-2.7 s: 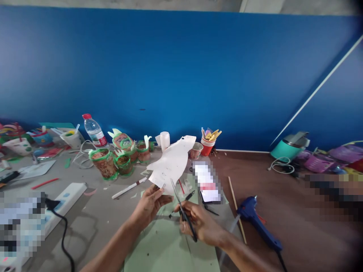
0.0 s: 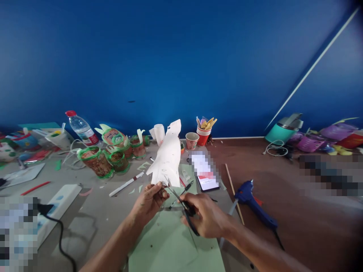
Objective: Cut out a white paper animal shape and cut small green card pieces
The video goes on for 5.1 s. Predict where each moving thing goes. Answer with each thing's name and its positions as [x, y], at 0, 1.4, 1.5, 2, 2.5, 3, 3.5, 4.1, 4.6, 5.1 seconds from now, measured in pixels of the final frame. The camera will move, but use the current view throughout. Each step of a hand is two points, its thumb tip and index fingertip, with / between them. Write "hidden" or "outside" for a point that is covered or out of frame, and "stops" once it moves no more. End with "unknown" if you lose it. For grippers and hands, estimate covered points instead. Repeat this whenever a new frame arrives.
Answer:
black-handled scissors: [183, 206] [181, 202] [181, 202] [180, 201] [180, 201] [180, 202] [179, 203] [192, 197] [194, 193] [192, 188]
left hand: [163, 184]/[162, 188] [163, 183]/[166, 186] [164, 184]/[166, 186] [166, 186]/[168, 187] [169, 188]/[171, 189] [170, 188]/[171, 190] [168, 188]/[170, 190] [168, 187]/[170, 187] stops
right hand: [184, 219]/[178, 208] [177, 211]/[176, 202] [177, 210]/[176, 201] [173, 212]/[173, 205] unknown

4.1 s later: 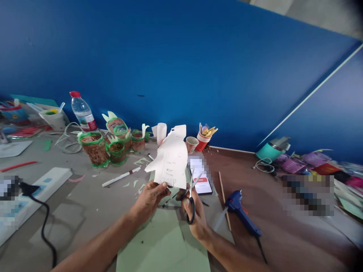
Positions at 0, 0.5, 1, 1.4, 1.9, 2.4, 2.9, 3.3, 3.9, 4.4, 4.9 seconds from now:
white paper cutout: [171, 159] [171, 158] [174, 160] [164, 155] [162, 154] [165, 154] [156, 143] [154, 145] [162, 151] [160, 150] [160, 150]
black-handled scissors: [191, 196] [193, 193] [191, 188] [194, 186] [197, 189] [193, 194] [188, 200] [183, 203] [181, 200] stops
left hand: [168, 184]/[168, 185] [169, 185]/[169, 184] [166, 183]/[168, 185] [171, 189]/[173, 184] [169, 185]/[170, 187] [171, 187]/[171, 194] [167, 183]/[168, 191] [165, 181]/[164, 189] [172, 186]/[172, 193] stops
right hand: [184, 197]/[179, 187] [183, 195]/[182, 184] [180, 194]/[182, 186] [184, 188]/[185, 181] [188, 192]/[190, 181] [185, 195]/[183, 188] [180, 204]/[179, 192] [176, 211]/[174, 195] [173, 207]/[171, 198] [173, 206]/[174, 199] [173, 200]/[174, 196]

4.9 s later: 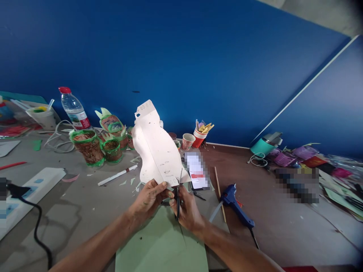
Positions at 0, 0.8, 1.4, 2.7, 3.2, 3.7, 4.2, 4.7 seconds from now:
white paper cutout: [156, 147] [157, 149] [159, 147] [170, 147] [166, 145] [158, 145] [161, 148] [162, 149]
left hand: [169, 183]/[170, 187] [169, 182]/[169, 188] [168, 181]/[169, 192] [158, 181]/[157, 182] [165, 177]/[161, 179] [158, 172]/[156, 174] [166, 179]/[165, 179] [168, 180]/[166, 181]
right hand: [170, 197]/[171, 193] [171, 200]/[170, 194] [172, 202]/[172, 197] [171, 207]/[168, 200] [172, 207]/[169, 199] [171, 212]/[168, 203] [169, 207]/[169, 201] [169, 206]/[170, 199]

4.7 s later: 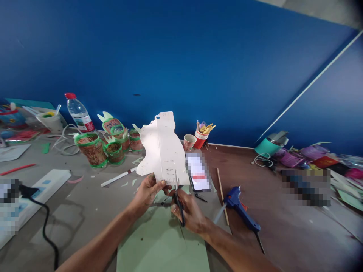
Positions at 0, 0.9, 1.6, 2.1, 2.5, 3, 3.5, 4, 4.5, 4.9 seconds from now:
white paper cutout: [162, 150] [162, 150] [162, 150] [164, 151] [166, 152] [168, 155] [167, 152] [163, 155] stops

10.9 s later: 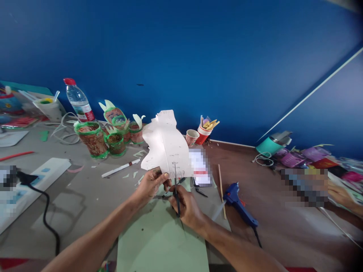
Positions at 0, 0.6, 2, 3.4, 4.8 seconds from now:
right hand: [170, 196]/[170, 194] [170, 196]/[170, 194] [169, 199]/[168, 195] [168, 199]/[170, 197] [167, 204]/[170, 198]

